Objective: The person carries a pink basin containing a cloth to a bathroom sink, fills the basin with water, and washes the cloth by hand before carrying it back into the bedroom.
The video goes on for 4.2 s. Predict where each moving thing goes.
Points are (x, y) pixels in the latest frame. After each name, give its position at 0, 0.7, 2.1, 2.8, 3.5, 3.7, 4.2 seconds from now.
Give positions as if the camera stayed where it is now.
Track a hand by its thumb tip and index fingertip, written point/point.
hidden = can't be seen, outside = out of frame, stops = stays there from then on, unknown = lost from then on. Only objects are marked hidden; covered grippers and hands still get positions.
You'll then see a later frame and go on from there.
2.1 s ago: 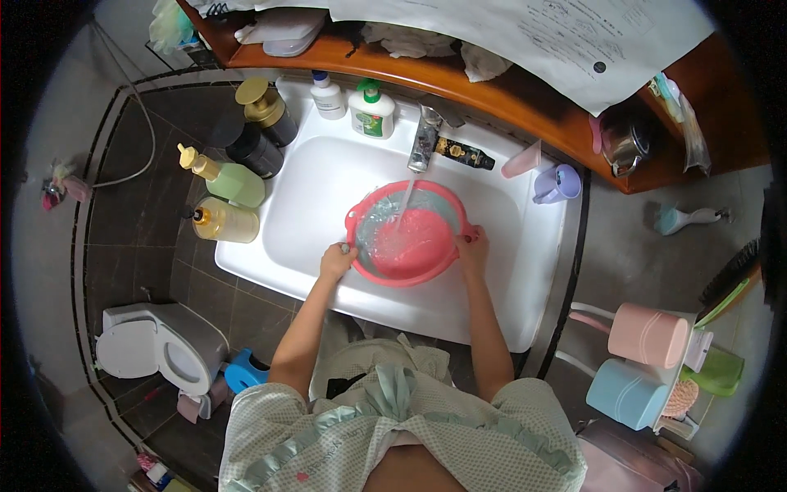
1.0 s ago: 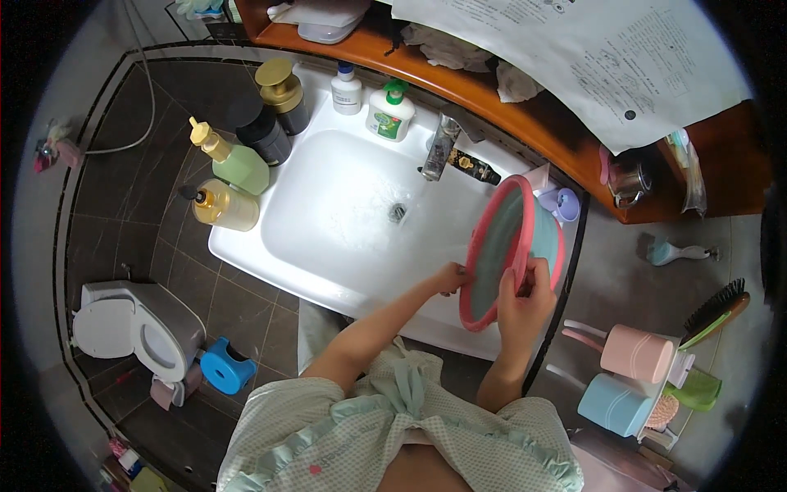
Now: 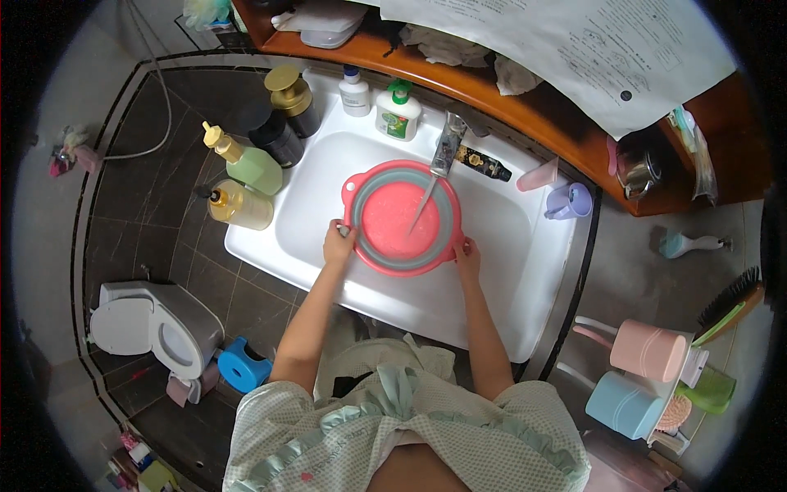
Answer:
small grey cloth: (343, 230) (373, 245) (377, 237) (378, 227) (388, 232) (384, 225) (382, 230)
left hand: (353, 230)/(342, 224) (364, 228)/(372, 236) (375, 234)/(384, 221) (369, 224)/(372, 205) (383, 227)/(389, 207) (372, 224)/(372, 207) (365, 223)/(365, 207)
right hand: (455, 241)/(460, 236) (382, 248)/(390, 232) (384, 240)/(389, 236) (376, 238)/(385, 234) (393, 226)/(392, 223) (403, 223)/(399, 222) (407, 225)/(410, 218)

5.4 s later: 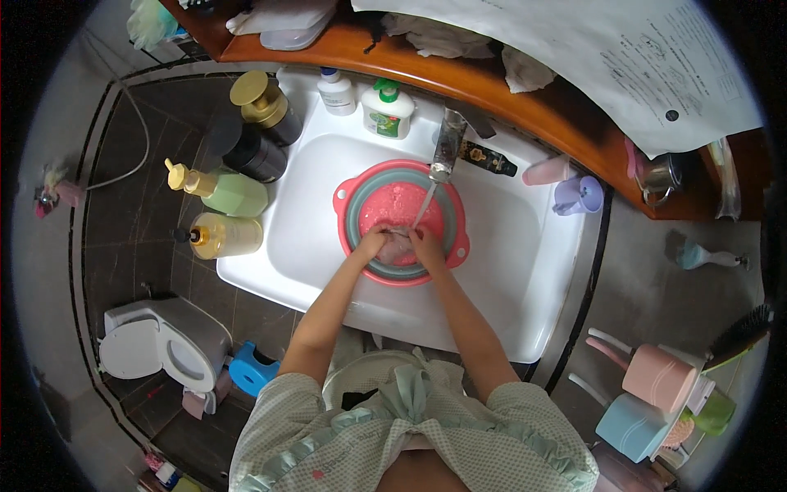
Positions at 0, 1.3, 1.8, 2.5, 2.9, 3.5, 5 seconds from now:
left hand: (390, 238)/(393, 234) (379, 225)/(382, 231) (359, 215)/(358, 217) (389, 248)/(382, 237) (389, 221)/(396, 228) (387, 235)/(383, 222) (385, 253)/(387, 236)
right hand: (407, 230)/(410, 230) (392, 241)/(397, 236) (412, 237)/(416, 235) (409, 250)/(412, 239) (393, 228)/(394, 229) (410, 240)/(411, 230) (407, 255)/(410, 248)

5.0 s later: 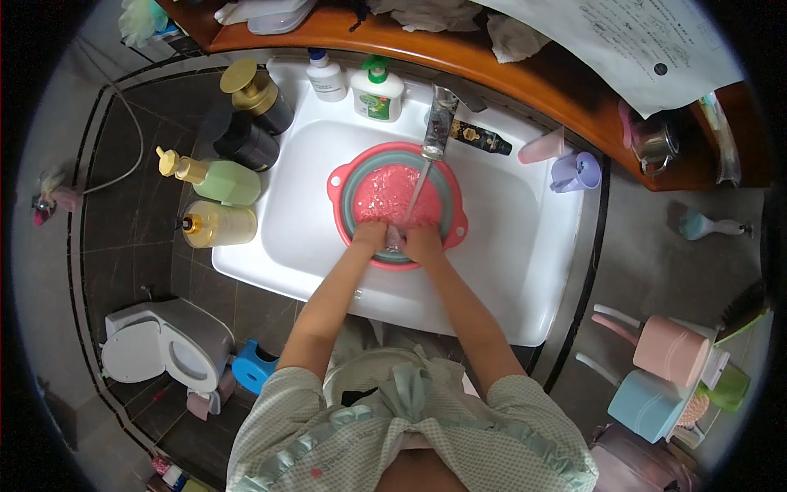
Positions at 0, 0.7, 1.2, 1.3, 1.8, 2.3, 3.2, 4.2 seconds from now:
small grey cloth: (395, 239) (396, 226) (395, 237) (396, 236) (392, 227) (394, 235) (378, 225) (378, 225)
left hand: (383, 239)/(385, 221) (395, 236)/(402, 228) (381, 232)/(381, 221) (384, 229)/(380, 226) (382, 220)/(377, 212) (376, 228)/(380, 219) (347, 236)/(334, 217) (349, 235)/(335, 216)
right hand: (406, 240)/(409, 233) (403, 219)/(405, 210) (410, 237)/(410, 228) (411, 234)/(412, 229) (406, 223)/(413, 216) (414, 228)/(414, 222) (422, 209)/(422, 197) (484, 208)/(486, 197)

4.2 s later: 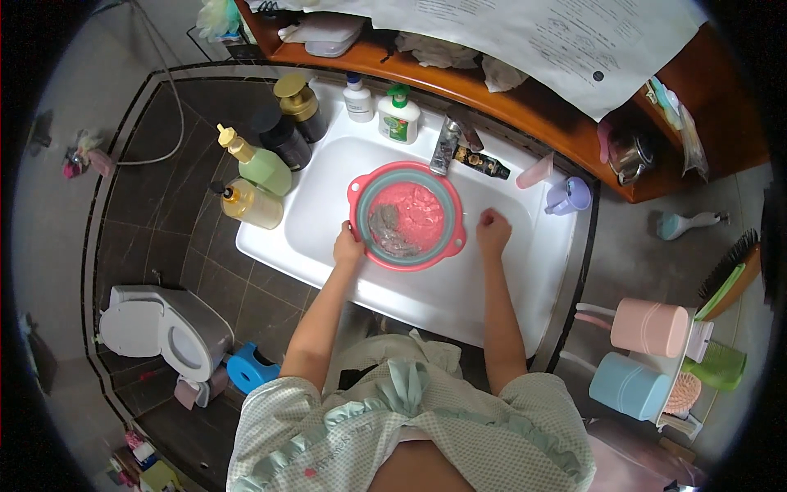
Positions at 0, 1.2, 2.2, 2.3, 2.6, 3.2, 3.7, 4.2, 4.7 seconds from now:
pink and grey collapsible basin: (407, 215) (407, 226) (374, 256) (371, 258) (366, 267) (355, 289) (352, 305) (379, 324) (418, 348)
small grey cloth: (389, 230) (390, 234) (346, 266) (344, 270) (336, 273) (321, 298) (319, 316) (349, 338) (394, 363)
left hand: (361, 240)/(351, 222) (362, 250)/(353, 233) (321, 291)/(312, 271) (318, 292)/(309, 272) (310, 296)/(303, 276) (296, 308)/(289, 289) (293, 320)/(287, 304) (315, 338)/(313, 320) (352, 355)/(351, 338)
right hand: (481, 224)/(483, 215) (450, 249)/(450, 244) (427, 284)/(429, 275) (425, 286)/(427, 277) (420, 299)/(421, 290) (400, 332)/(403, 323) (395, 351)/(398, 341) (420, 374)/(425, 366) (452, 402)/(457, 394)

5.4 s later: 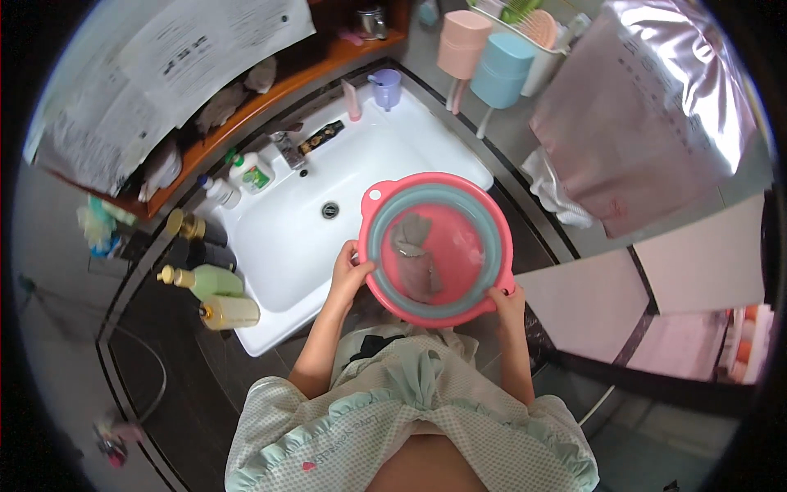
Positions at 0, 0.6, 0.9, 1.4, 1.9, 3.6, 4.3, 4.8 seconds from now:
pink and grey collapsible basin: (435, 250) (475, 301) (501, 327) (557, 349) (611, 349) (664, 177) (639, 98) (647, 83)
small grey cloth: (416, 256) (457, 296) (484, 320) (545, 337) (602, 341) (659, 170) (634, 95) (645, 83)
left hand: (373, 266)/(369, 249) (415, 281)/(424, 264) (449, 298)/(462, 283) (519, 323)/(532, 308) (586, 331)/(595, 315) (647, 171)/(643, 170) (642, 113)/(639, 118) (664, 100)/(657, 103)
right hand: (487, 289)/(491, 281) (494, 360)/(503, 352) (507, 386)/(518, 376) (551, 402)/(560, 395) (605, 397)/(609, 392) (682, 202)/(678, 199) (653, 99)/(644, 93) (644, 67)/(634, 62)

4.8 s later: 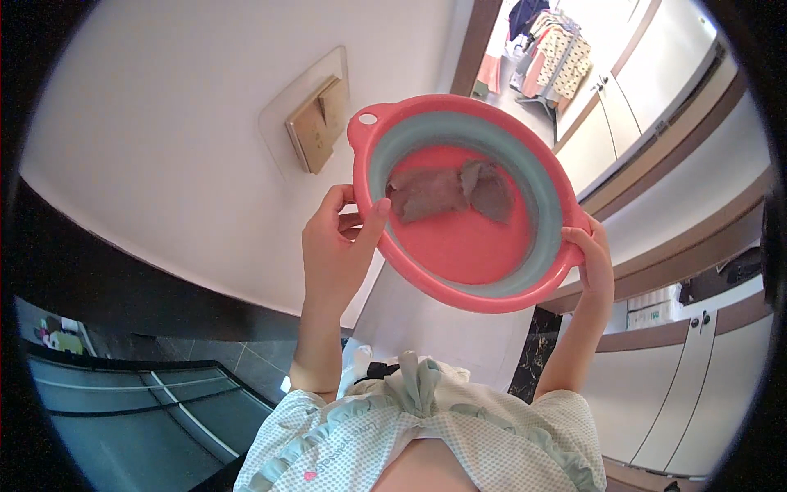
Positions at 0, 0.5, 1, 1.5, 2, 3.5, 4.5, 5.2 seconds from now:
pink and grey collapsible basin: (465, 203) (457, 189) (475, 195) (495, 214) (509, 216) (477, 104) outside outside
small grey cloth: (450, 192) (439, 180) (462, 181) (482, 199) (496, 199) (465, 97) outside outside
left hand: (385, 200)/(372, 198) (369, 182)/(363, 183) (381, 191)/(370, 190) (376, 208)/(370, 201) (388, 207)/(381, 198) (383, 141)/(372, 135) outside outside
right hand: (566, 229)/(559, 215) (564, 205)/(556, 192) (566, 224)/(562, 211) (584, 265)/(582, 246) (599, 279)/(597, 257) (566, 134)/(557, 122) outside outside

